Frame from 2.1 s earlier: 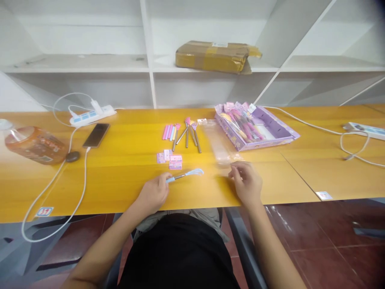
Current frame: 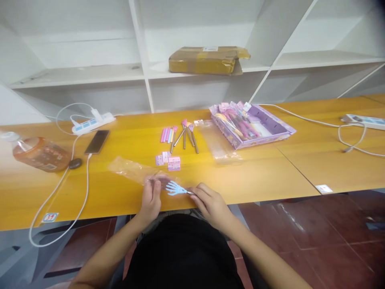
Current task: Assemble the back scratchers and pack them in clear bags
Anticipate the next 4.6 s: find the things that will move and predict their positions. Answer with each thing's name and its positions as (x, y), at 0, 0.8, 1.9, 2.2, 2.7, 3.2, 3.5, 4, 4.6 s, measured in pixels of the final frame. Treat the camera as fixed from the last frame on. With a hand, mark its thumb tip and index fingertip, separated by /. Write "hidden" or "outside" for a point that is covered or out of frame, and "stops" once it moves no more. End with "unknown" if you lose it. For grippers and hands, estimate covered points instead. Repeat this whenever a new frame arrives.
blue back scratcher: (191, 193) (194, 188) (195, 192) (195, 193) (191, 195) (188, 195) (184, 192) (182, 189) (171, 185)
clear plastic bag: (138, 172) (146, 176) (154, 174) (154, 174) (154, 175) (157, 175) (152, 171) (152, 172) (140, 172)
left hand: (159, 181)/(163, 180) (154, 176)/(155, 180) (171, 187)/(171, 187) (173, 189)/(171, 188) (173, 189)/(171, 186) (177, 192)/(179, 191) (167, 182)/(170, 185) (170, 182)/(172, 187) (161, 176)/(163, 177)

